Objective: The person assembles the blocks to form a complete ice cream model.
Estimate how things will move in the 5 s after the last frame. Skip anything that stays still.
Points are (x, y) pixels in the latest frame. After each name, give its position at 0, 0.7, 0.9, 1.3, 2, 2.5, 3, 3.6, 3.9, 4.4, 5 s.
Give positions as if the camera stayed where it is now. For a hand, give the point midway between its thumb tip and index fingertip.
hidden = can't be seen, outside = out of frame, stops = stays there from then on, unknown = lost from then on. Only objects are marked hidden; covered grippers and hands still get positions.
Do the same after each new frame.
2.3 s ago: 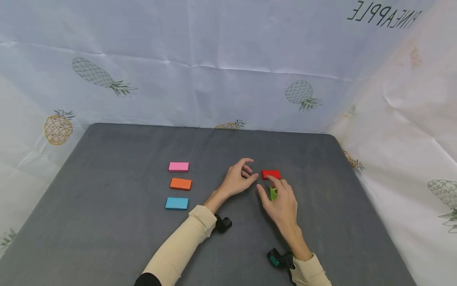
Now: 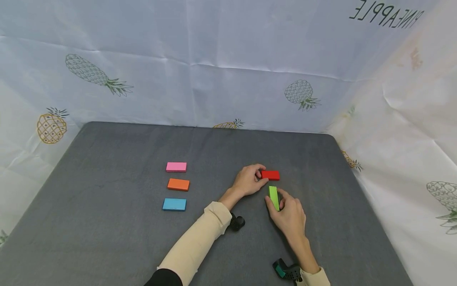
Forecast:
red block: (271, 175) (271, 175) (270, 175) (270, 175) (268, 176) (263, 174) (255, 176) (245, 176) (240, 179) (235, 184) (233, 186)
lime green block: (274, 198) (274, 198) (274, 198) (274, 198) (273, 198) (268, 198) (261, 200) (251, 200) (245, 203) (238, 204) (235, 206)
left hand: (268, 175) (269, 176) (268, 176) (268, 176) (266, 177) (260, 176) (252, 177) (242, 178) (237, 181) (233, 186) (229, 189)
right hand: (273, 196) (273, 196) (273, 196) (272, 197) (271, 198) (266, 198) (258, 200) (246, 201) (240, 203) (234, 208) (231, 208)

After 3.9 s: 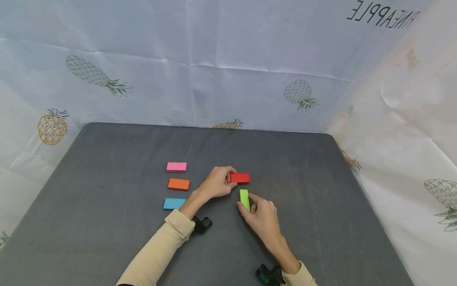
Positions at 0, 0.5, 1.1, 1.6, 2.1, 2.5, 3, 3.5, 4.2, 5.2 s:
red block: (240, 178) (235, 184) (233, 186) stops
lime green block: (245, 202) (238, 203) (236, 205) stops
left hand: (237, 180) (233, 186) (229, 189) stops
right hand: (241, 202) (235, 207) (232, 208) (230, 207) (228, 208) (228, 208) (228, 205) (236, 196) (238, 190) (238, 190)

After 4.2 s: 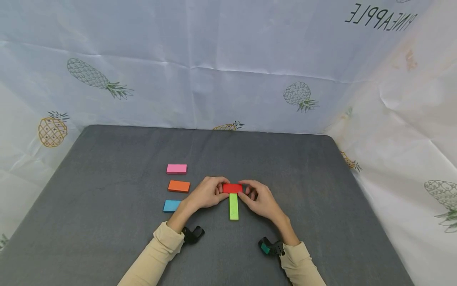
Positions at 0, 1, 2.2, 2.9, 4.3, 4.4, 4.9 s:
blue block: (172, 206) (172, 206) (172, 206) (172, 206) (182, 197) (183, 194) (190, 185)
left hand: (229, 193) (229, 191) (215, 197) (179, 203) (175, 204) (177, 202) (184, 192)

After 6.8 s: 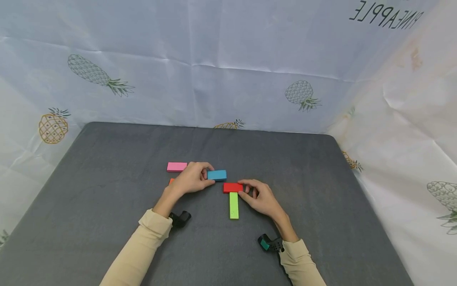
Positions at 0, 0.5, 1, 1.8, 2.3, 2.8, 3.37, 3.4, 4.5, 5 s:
blue block: (217, 175) (222, 176) (224, 178) (224, 178) (226, 177) (229, 178) stops
left hand: (213, 179) (218, 181) (221, 181) (216, 179) (219, 179) (222, 179) stops

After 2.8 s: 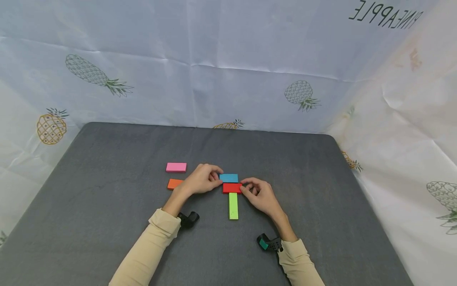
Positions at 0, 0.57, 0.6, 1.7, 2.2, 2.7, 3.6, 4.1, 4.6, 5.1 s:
right hand: (240, 188) (241, 187) (241, 188) (241, 188) (241, 188) (241, 189) (241, 188) (239, 179) stops

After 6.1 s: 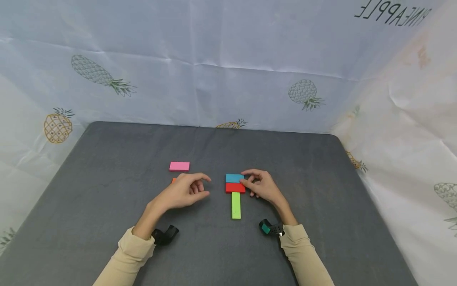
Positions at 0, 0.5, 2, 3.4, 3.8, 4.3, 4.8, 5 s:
orange block: (174, 180) (174, 180) (183, 184) (188, 178) (191, 173) (196, 168) (202, 167) (205, 166)
left hand: (208, 191) (192, 190) (177, 188) (179, 183) (182, 179) (188, 174) (195, 170) (198, 170)

